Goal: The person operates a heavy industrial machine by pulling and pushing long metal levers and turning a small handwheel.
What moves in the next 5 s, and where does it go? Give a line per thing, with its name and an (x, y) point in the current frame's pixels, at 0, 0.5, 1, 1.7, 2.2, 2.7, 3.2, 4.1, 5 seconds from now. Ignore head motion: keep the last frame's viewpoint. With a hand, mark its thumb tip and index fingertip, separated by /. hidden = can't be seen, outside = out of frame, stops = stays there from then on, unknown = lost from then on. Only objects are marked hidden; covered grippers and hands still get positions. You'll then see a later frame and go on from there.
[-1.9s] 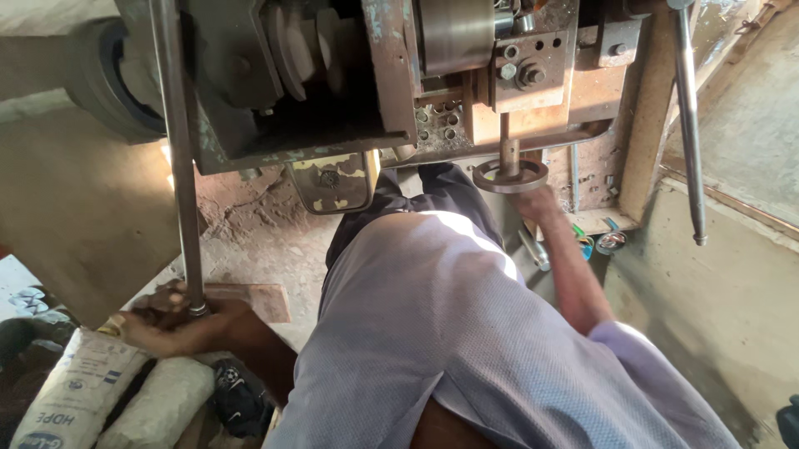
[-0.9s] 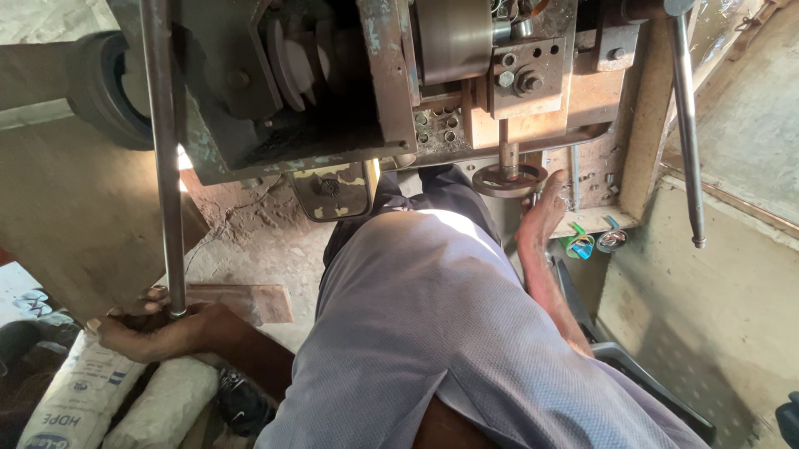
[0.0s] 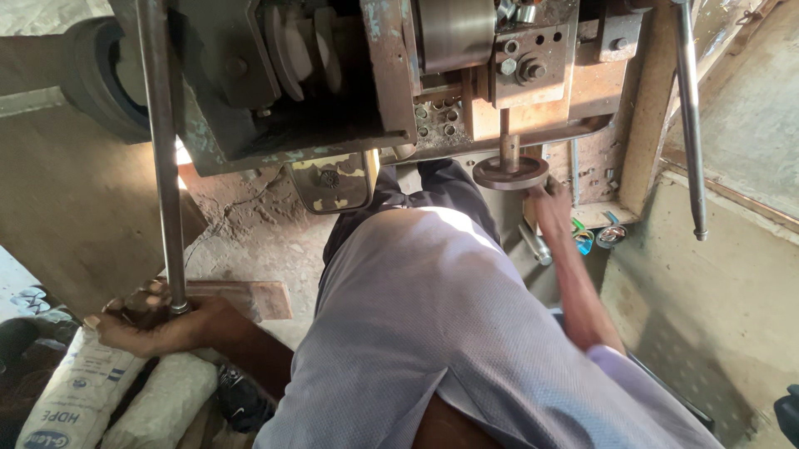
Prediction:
left hand: (149, 293)/(103, 328) (179, 288)/(133, 324) (117, 315)/(101, 298) (134, 314)/(94, 316) (140, 293)/(98, 321) (144, 290)/(97, 317) (167, 300)/(123, 323) (142, 295)/(101, 323) (113, 328)/(101, 300)
right hand: (524, 188)/(516, 191) (493, 175)/(487, 174) (494, 192)/(487, 203) (557, 171)/(532, 165) (574, 166)/(536, 175) (498, 174)/(493, 184) (501, 174)/(493, 173) (533, 176)/(516, 183) (537, 170)/(517, 200)

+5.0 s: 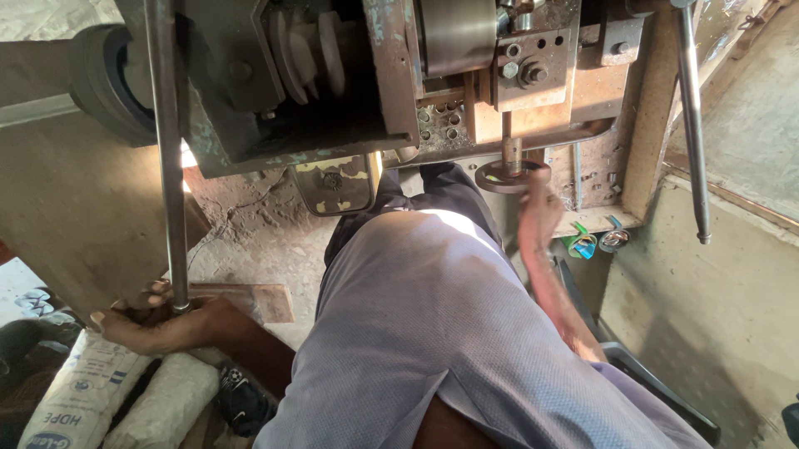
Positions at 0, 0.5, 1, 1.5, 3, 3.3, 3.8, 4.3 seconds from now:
long steel lever with red base: (171, 153) (174, 156) (174, 159) (169, 151) (173, 138) (184, 143) (175, 143) (170, 145)
left hand: (115, 327)/(103, 299) (149, 289)/(106, 316) (158, 292)/(109, 326) (147, 297)/(101, 317) (140, 294)/(98, 308) (172, 287)/(123, 325) (140, 290)/(95, 313) (106, 322)/(112, 298)
right hand: (538, 171)/(518, 201) (514, 198)/(510, 197) (480, 192)/(480, 180) (481, 194)/(480, 201) (523, 194)/(516, 201) (504, 182)/(496, 175) (529, 190)/(521, 183) (551, 172)/(527, 173)

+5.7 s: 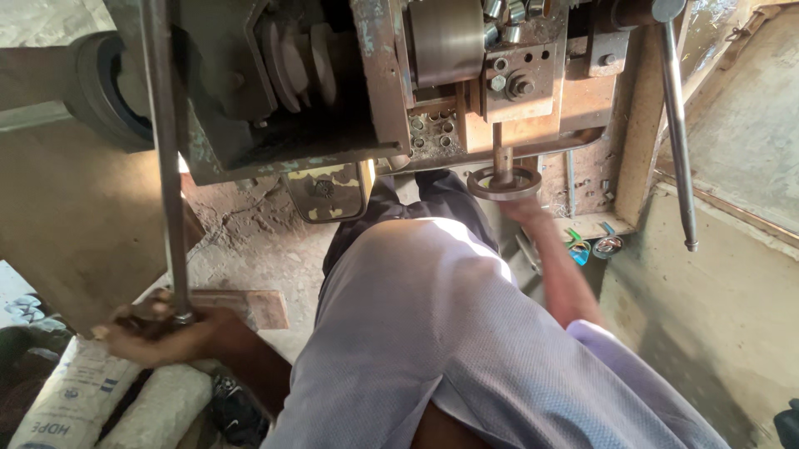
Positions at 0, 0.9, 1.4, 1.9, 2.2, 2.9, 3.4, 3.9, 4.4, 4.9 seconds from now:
long steel lever with red base: (169, 160) (169, 154) (165, 151) (166, 153) (168, 154) (177, 158) (190, 157) (171, 151) (177, 147) (173, 143)
left hand: (149, 308)/(104, 331) (92, 336)/(120, 312) (123, 316)/(115, 309) (129, 327)/(108, 312) (135, 313)/(100, 318) (168, 304)/(121, 336) (182, 299)/(136, 327) (119, 322)/(108, 308) (106, 328)/(132, 304) (145, 308)/(107, 318)
right hand: (488, 185)/(487, 190) (518, 194)/(511, 192) (553, 176)/(527, 171) (573, 170)/(539, 188) (511, 187)/(497, 202) (497, 185)/(492, 177) (474, 179)/(476, 180) (514, 181)/(515, 173) (558, 175)/(526, 178) (576, 173)/(542, 191)

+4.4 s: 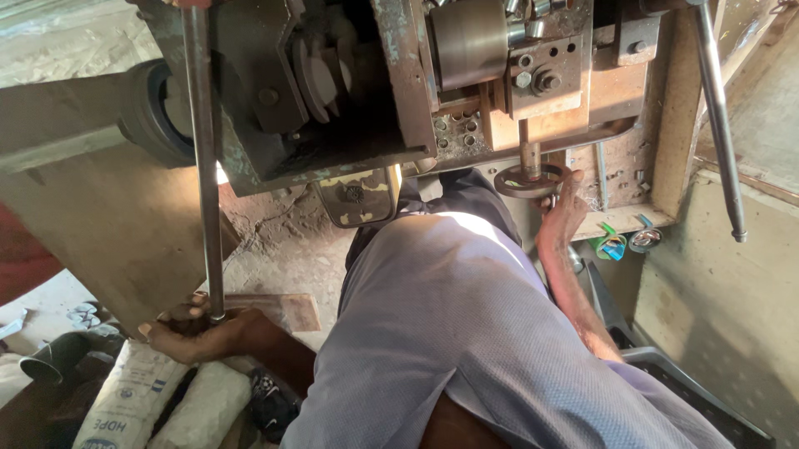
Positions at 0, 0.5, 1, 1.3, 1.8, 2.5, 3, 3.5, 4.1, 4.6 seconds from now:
long steel lever with red base: (207, 163) (203, 160) (204, 161) (201, 164) (233, 174) (217, 170) (215, 172) (210, 171) (203, 167) (200, 165)
left hand: (147, 333)/(170, 311) (181, 314)/(148, 324) (188, 307)/(152, 329) (185, 312)/(147, 332) (238, 306)/(198, 338) (218, 305)/(176, 335) (199, 307)/(173, 319) (179, 316)/(166, 318) (167, 327)/(158, 315) (182, 321)/(156, 324)
right hand: (579, 174)/(546, 178) (598, 171)/(563, 191) (522, 184)/(513, 202) (540, 193)/(533, 201) (528, 191)/(526, 180) (503, 180)/(494, 175) (507, 202)/(503, 211) (485, 189)/(489, 194) (506, 199)/(501, 204) (510, 196)/(504, 198)

